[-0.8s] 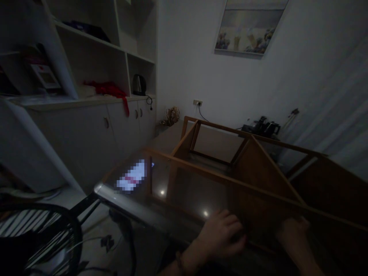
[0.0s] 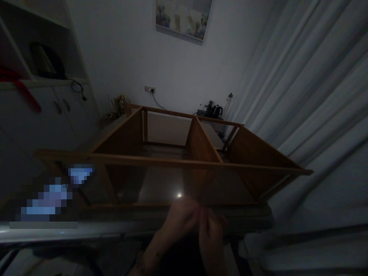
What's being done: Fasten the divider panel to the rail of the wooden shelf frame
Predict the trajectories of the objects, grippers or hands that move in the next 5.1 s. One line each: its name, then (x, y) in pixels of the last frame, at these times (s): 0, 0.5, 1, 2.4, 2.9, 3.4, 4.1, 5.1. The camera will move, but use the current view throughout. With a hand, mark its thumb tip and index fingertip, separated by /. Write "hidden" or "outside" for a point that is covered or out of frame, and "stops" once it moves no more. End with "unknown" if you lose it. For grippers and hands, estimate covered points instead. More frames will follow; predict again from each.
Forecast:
left hand: (199, 210)/(196, 218) (195, 209)/(193, 218) (198, 205)/(196, 211) (193, 192)/(191, 195) (193, 200)/(195, 189) (196, 203)/(196, 201) (195, 204)/(194, 202) (195, 204)/(188, 206)
right hand: (201, 210)/(193, 217) (197, 221)/(194, 217) (208, 216)/(204, 214) (207, 189)/(204, 189) (215, 190)/(208, 192) (207, 196)/(199, 196) (205, 212)/(202, 213) (200, 213)/(198, 216)

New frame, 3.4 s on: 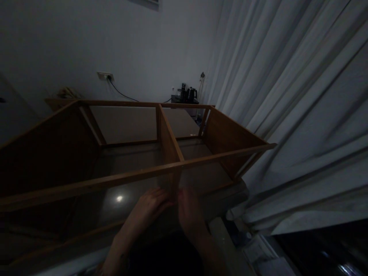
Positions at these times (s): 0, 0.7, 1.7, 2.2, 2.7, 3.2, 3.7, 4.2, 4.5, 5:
left hand: (172, 204)/(173, 201) (171, 205)/(171, 202) (168, 208)/(164, 209) (168, 207)/(164, 210) (170, 203)/(166, 210) (170, 206)/(169, 205) stops
right hand: (182, 195)/(175, 195) (183, 211)/(180, 212) (178, 213)/(177, 216) (177, 213)/(177, 216) (175, 212)/(177, 213) (179, 208)/(179, 212) (181, 206)/(179, 210) (181, 208)/(179, 211) (179, 208)/(178, 213) (178, 208)/(177, 209)

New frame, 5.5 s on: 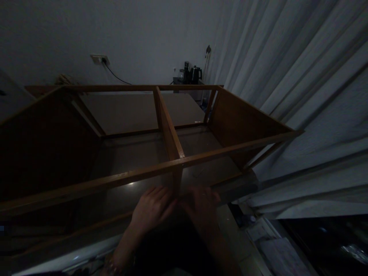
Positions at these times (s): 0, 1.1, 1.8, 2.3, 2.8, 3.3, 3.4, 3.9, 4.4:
right hand: (182, 199)/(188, 191) (187, 202)/(186, 191) (198, 175)/(200, 174) (204, 172)/(204, 172) (190, 218)/(184, 218) (184, 217)/(177, 214) (185, 217)/(177, 214) (189, 216)/(180, 213) (185, 218)/(178, 215)

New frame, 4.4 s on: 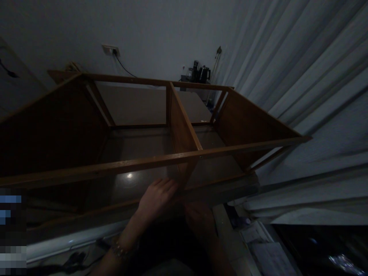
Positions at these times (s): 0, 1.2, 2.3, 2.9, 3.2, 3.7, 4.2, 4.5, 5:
right hand: (188, 211)/(181, 207) (187, 214)/(181, 210) (185, 214)/(187, 207) (187, 217)/(178, 207) (185, 217)/(182, 211) (176, 214)/(176, 207) (180, 209)/(180, 216) stops

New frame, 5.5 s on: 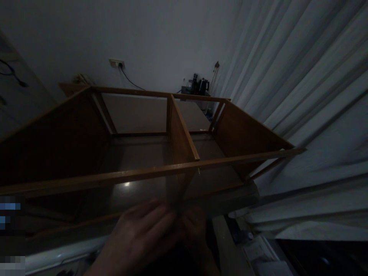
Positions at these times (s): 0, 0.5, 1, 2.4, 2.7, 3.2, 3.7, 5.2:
wooden shelf frame: (181, 150) (178, 142) (178, 142) stops
left hand: (177, 229)/(175, 225) (205, 179)/(208, 152) (206, 173)/(203, 155) (196, 172)/(200, 155) (192, 179)/(206, 168) (196, 182)/(207, 176) (173, 202)/(182, 199) (188, 207)/(179, 183)

